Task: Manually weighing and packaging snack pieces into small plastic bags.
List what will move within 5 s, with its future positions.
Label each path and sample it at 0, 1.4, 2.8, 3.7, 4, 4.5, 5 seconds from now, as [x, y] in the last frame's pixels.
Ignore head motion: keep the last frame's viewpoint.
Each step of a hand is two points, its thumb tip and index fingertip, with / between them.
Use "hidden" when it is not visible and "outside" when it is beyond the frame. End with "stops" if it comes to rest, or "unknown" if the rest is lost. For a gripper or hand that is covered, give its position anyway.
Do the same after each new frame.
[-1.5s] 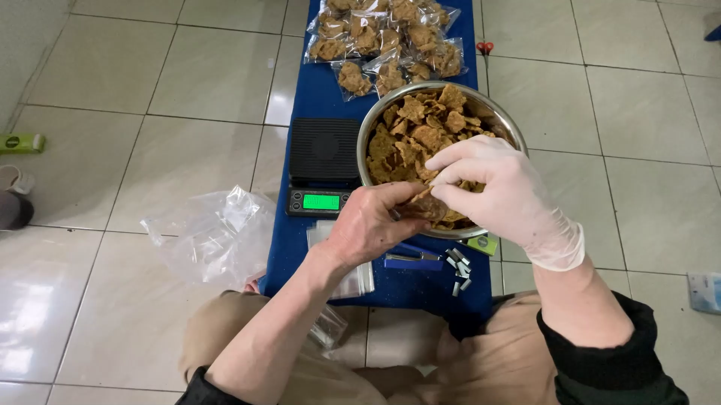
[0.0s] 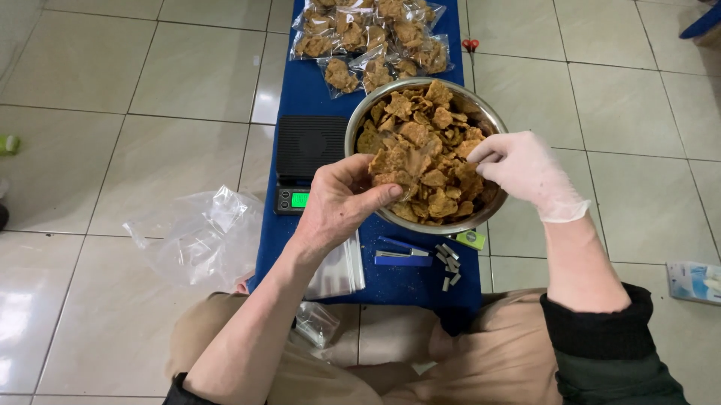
small clear bag of snacks: [397, 169] [405, 175] [371, 181] [308, 144] [307, 149] stops
brown snack piece: hidden [468, 142] hidden [470, 185] stops
left hand: [413, 190]/[403, 168] [414, 201]/[405, 176] [355, 153]/[355, 155] [277, 142]/[284, 134] [273, 150]/[279, 144] [243, 123]/[216, 128] [266, 135]/[254, 160]
right hand: [483, 171]/[468, 160] [466, 155]/[466, 136] [449, 165]/[435, 149] [440, 185]/[430, 179] [440, 189]/[430, 183] [447, 190]/[444, 183] [451, 191]/[450, 182]

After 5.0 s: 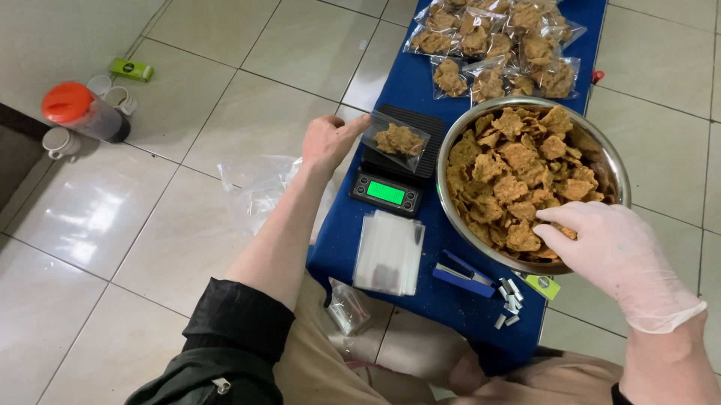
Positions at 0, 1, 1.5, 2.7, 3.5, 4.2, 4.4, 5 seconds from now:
small clear bag of snacks: [398, 141] [392, 125] [400, 120] [439, 176] [478, 203] [495, 218] [494, 223] [514, 224]
left hand: [368, 118]/[348, 139] [373, 117]/[371, 119] [373, 83]/[372, 92] [443, 150]/[436, 147] [469, 223]/[488, 181] [480, 236]/[503, 197] [487, 241]/[505, 199] [500, 247]/[522, 202]
right hand: [542, 225]/[541, 216] [562, 218]/[551, 214] [529, 219]/[534, 221] [521, 206]/[526, 207] [563, 175]/[559, 174] [555, 200]/[558, 226] [530, 210]/[536, 231] [547, 245]/[571, 181]

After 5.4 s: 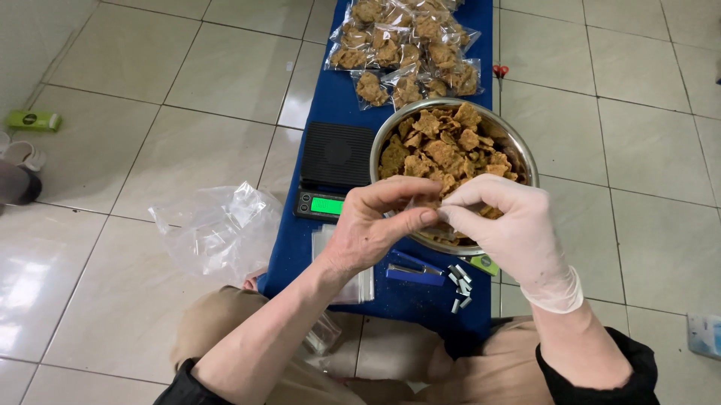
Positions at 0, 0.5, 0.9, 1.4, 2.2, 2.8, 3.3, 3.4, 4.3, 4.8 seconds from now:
left hand: [438, 216]/[441, 188] [435, 196]/[427, 184] [431, 182]/[425, 176] [419, 176]/[423, 168] [427, 193]/[433, 184] [423, 200]/[429, 193] [427, 194]/[433, 181] [426, 191]/[431, 184] [417, 196]/[432, 195] [414, 193]/[430, 196]
right hand: [440, 208]/[444, 212] [440, 202]/[444, 190] [453, 187]/[448, 157] [446, 188]/[442, 171] [454, 198]/[455, 183] [479, 206]/[465, 196] [457, 196]/[453, 182] [460, 191]/[456, 182] [466, 199]/[469, 196] [459, 201]/[464, 193]

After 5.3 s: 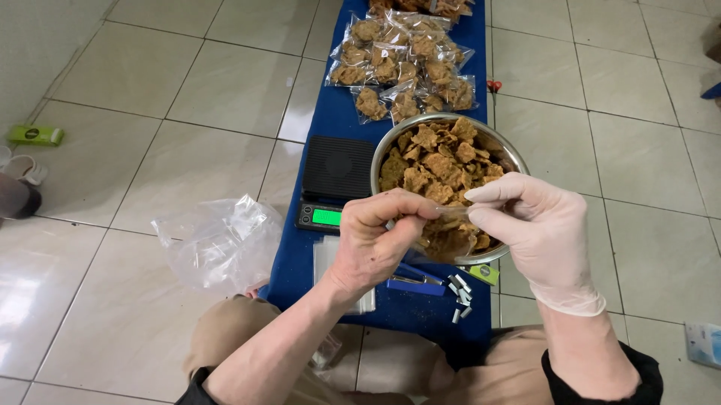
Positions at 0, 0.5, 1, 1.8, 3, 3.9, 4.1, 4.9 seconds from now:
small clear bag of snacks: [447, 235] [452, 234] [443, 232] [371, 214] [382, 262] [412, 248] [417, 247] hidden
blue stapler: [417, 282] [417, 282] [417, 282] [417, 282] [455, 269] [439, 259] stops
left hand: [423, 213]/[437, 217] [437, 214]/[444, 198] [441, 214]/[444, 204] [362, 190]/[368, 189] [371, 257]/[384, 258] [403, 242]/[413, 244] [405, 240]/[414, 245] [407, 246]/[419, 253]
right hand: [465, 214]/[474, 199] [462, 212]/[470, 198] [450, 208]/[458, 197] [477, 232]/[472, 229] [438, 283]/[431, 249] [436, 263]/[426, 244] [440, 263]/[431, 243] [447, 265]/[441, 248]

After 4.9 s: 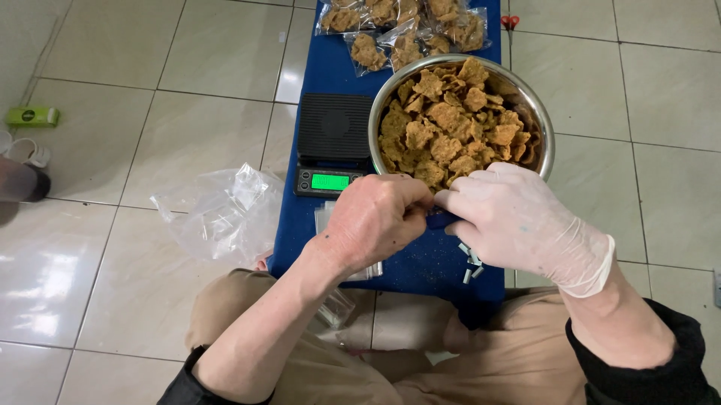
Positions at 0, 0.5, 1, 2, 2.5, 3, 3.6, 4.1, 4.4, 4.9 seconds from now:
blue stapler: [442, 218] [440, 223] [443, 221] [462, 219] [463, 215] [467, 214] [461, 219] stops
left hand: [409, 208]/[422, 215] [412, 215]/[429, 219] [432, 232]/[433, 213] [420, 207]/[431, 207] [435, 226]/[432, 211] [426, 208]/[432, 213] [420, 207]/[422, 209] [426, 204]/[421, 211] [426, 206]/[430, 208] [443, 229]/[440, 207]
right hand: [454, 225]/[448, 208] [448, 230]/[460, 220] [455, 219]/[470, 221] [465, 219]/[478, 220] [468, 218]/[478, 216] [464, 220]/[477, 215] [456, 233]/[462, 208] [462, 224]/[478, 220] stops

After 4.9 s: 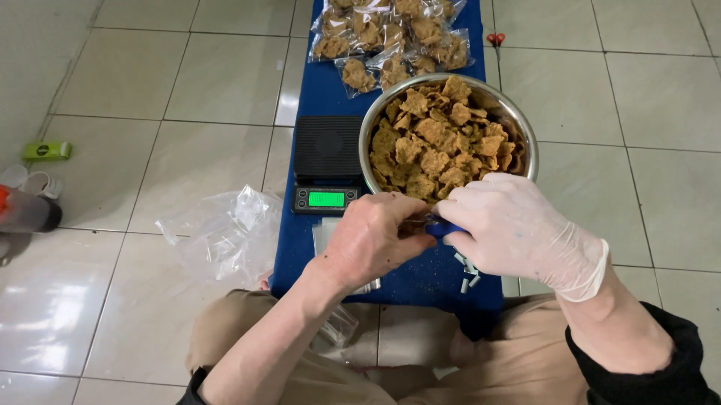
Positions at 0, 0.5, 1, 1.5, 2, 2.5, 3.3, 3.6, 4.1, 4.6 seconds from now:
small clear bag of snacks: [415, 226] [412, 224] [370, 208] [364, 202] [321, 99] [370, 18] hidden hidden hidden hidden
blue stapler: [444, 227] [445, 224] [442, 269] [415, 266] stops
small empty clear bag: hidden hidden hidden hidden hidden hidden [349, 255] [349, 255] [345, 256] [335, 243]
left hand: [430, 238]/[427, 217] [432, 245]/[430, 214] [374, 190]/[375, 164] [356, 172]/[359, 174] [308, 73]/[313, 72] [379, 9]/[352, 6] [349, 299]/[346, 272] [344, 292]/[340, 286] [345, 274]/[343, 277] [329, 252]/[322, 252]
right hand: [447, 232]/[462, 226] [450, 225]/[460, 221] [444, 283]/[422, 251] [428, 276]/[416, 245] [433, 260]/[418, 243] [425, 263]/[409, 237] [425, 285]/[415, 243] [427, 287]/[417, 244] [431, 291]/[422, 249] [422, 292]/[413, 255]

